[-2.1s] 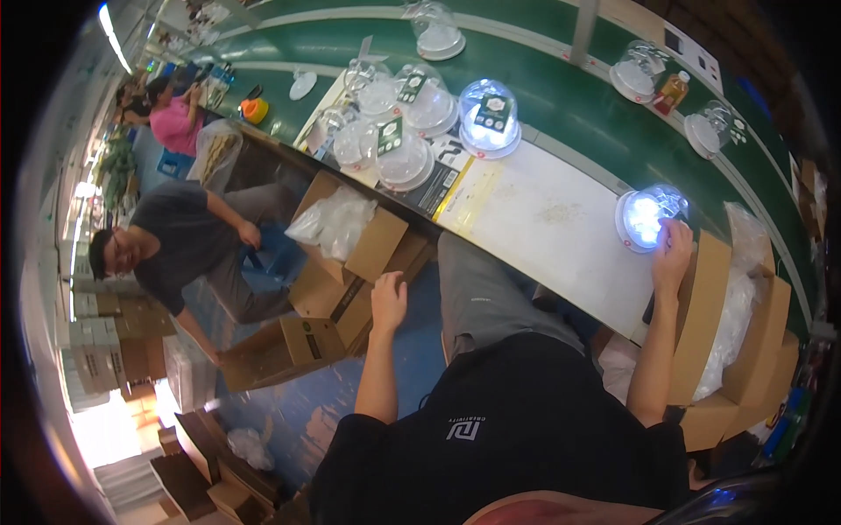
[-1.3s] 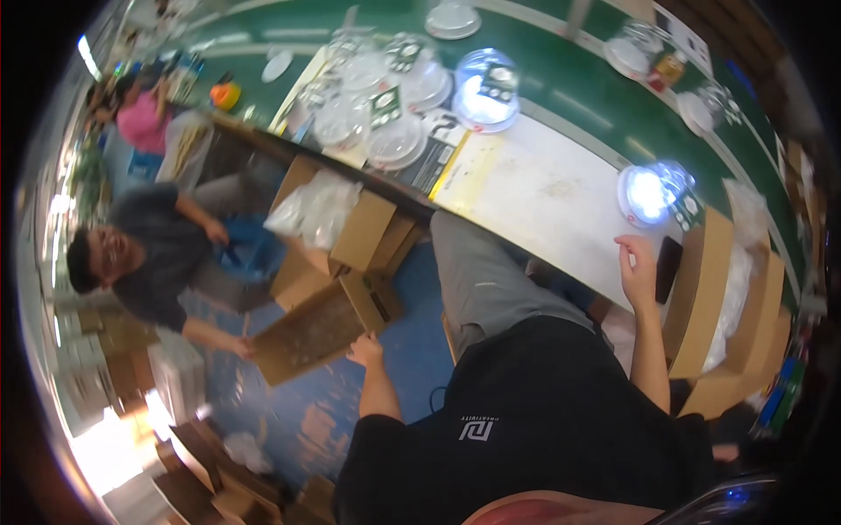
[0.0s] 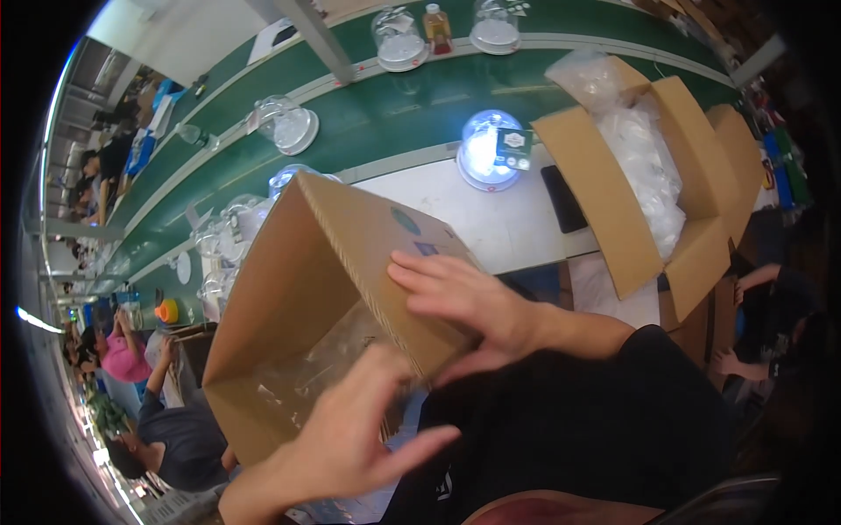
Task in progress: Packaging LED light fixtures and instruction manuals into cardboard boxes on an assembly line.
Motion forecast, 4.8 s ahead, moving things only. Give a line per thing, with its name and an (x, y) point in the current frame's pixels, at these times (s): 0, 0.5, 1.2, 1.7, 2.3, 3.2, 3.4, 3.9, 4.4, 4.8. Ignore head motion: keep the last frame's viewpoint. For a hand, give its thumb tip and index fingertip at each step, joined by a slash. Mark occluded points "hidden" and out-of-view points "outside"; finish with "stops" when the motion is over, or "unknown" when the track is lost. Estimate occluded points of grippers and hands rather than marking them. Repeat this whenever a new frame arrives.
long open cardboard box: (335, 308) (364, 282) (376, 305) (390, 307) stops
clear LED dome lamp with green tag: (491, 150) (501, 147) (427, 180) (313, 240) (340, 308) (401, 299) (397, 290) (327, 296) (355, 289) (338, 287)
clear plastic liner sheet: (322, 367) (378, 318) (385, 309) (433, 328) (433, 328) (433, 328) (433, 328) (443, 298) (439, 289) (423, 285)
left hand: (443, 427)/(416, 361) (354, 408)/(348, 393) (427, 404)/(430, 383) (357, 472)/(341, 452) (287, 349)/(259, 300) (371, 294)/(373, 285) (360, 303)/(365, 285) (279, 315)/(291, 293) (307, 297)/(319, 282) (296, 294)/(306, 280)
right hand: (441, 373)/(408, 298) (507, 120)/(508, 101) unknown

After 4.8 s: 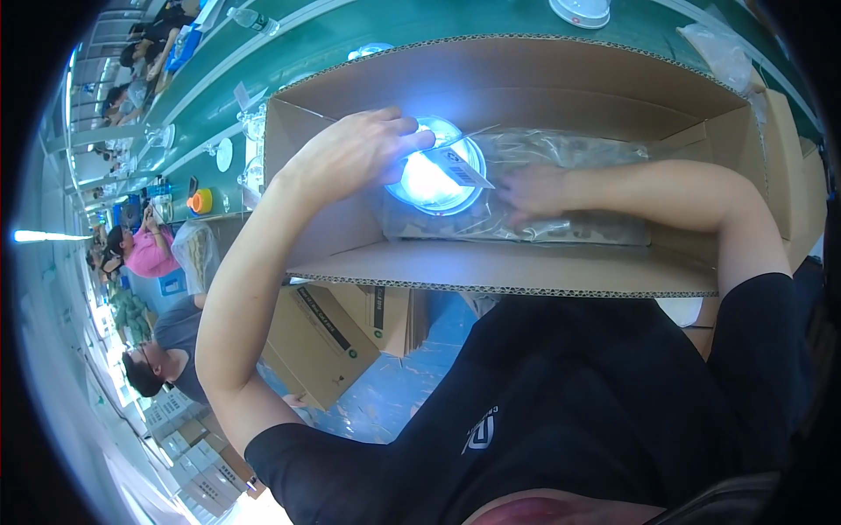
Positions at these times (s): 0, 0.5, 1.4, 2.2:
clear LED dome lamp with green tag: (435, 168) (424, 170) (438, 177) (458, 173)
clear LED dome lamp with green tag: (581, 10) (581, 10) (581, 10) (702, 22)
clear plastic liner sheet: (539, 184) (533, 182) (548, 195) (585, 187)
left hand: (397, 162)/(417, 143) (385, 166)/(404, 149) (381, 192)/(402, 174) (410, 183)/(414, 181)
right hand: (515, 223)/(507, 196) (536, 224)/(517, 213) (557, 215)/(531, 185) outside

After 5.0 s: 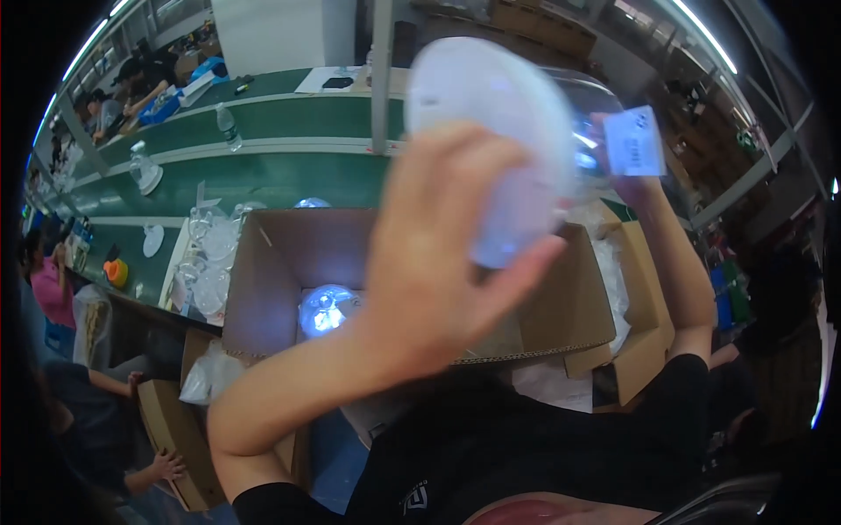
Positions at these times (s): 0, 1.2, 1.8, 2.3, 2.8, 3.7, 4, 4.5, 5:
clear LED dome lamp with green tag: (328, 314) (328, 314) (328, 314) (328, 314) (328, 314) (328, 314) (328, 314) (365, 306) (352, 293)
clear LED dome lamp with green tag: (519, 147) (514, 245) (550, 252) (488, 280) (430, 311) (423, 308) (423, 316) (427, 300) (427, 300)
clear plastic liner sheet: hidden (432, 330) (450, 313) (468, 312) (486, 310) stops
left hand: (527, 247)/(524, 157) (393, 339)/(393, 331) (416, 307)/(406, 300) (388, 374)/(399, 370) (428, 366)/(409, 366) (434, 353)/(411, 356) (423, 323)/(403, 337) (386, 297)/(405, 271) (400, 317)/(399, 289)
right hand: (619, 129)/(601, 115) (696, 177)/(683, 166) (551, 182)/(541, 169) (502, 266)/(496, 247) (428, 283)/(429, 273) (419, 296)/(425, 287) (417, 307)/(421, 304) (480, 256)/(475, 247) (513, 302)/(510, 302)

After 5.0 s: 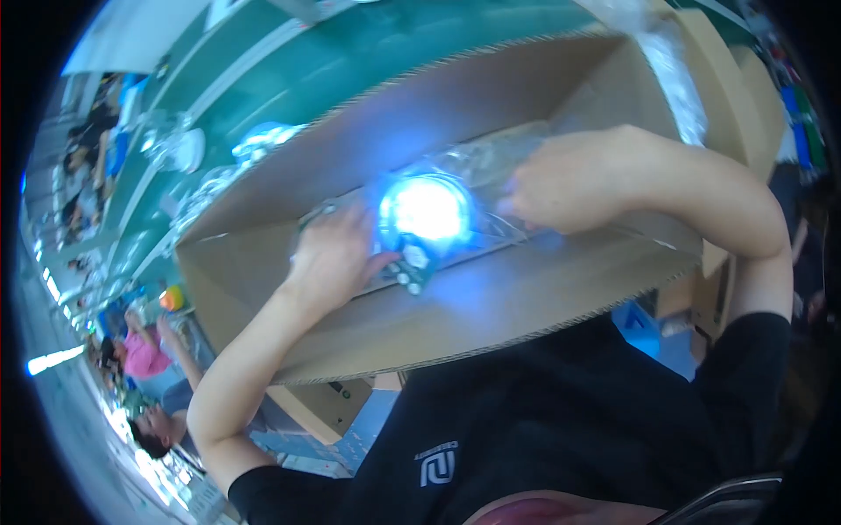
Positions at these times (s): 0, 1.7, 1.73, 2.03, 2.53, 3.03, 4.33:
long open cardboard box: (440, 210) (440, 210) (440, 210) (440, 210) (440, 210) (434, 252) (422, 235)
clear LED dome lamp with green tag: (328, 243) (327, 269) stops
clear LED dome lamp with green tag: (426, 214) (437, 241) (424, 245) (427, 239) stops
clear LED dome lamp with green tag: (173, 144) (173, 144) (173, 144) (173, 144) (173, 144) (173, 144) (255, 57)
clear plastic liner sheet: (489, 184) (534, 225) (522, 222) (525, 217) (515, 208) stops
left hand: (389, 259)/(374, 221) (396, 257)/(405, 253) (393, 258)/(403, 254) (398, 255)/(407, 252) (336, 211)/(324, 194) (155, 103)/(159, 93) (240, 55)/(228, 71)
right hand: (548, 209)/(543, 204) (528, 209)/(525, 201) (528, 199)/(523, 191) (510, 184)/(508, 172) (527, 53)/(508, 24) (492, 85)/(505, 66) (490, 108)/(515, 59)

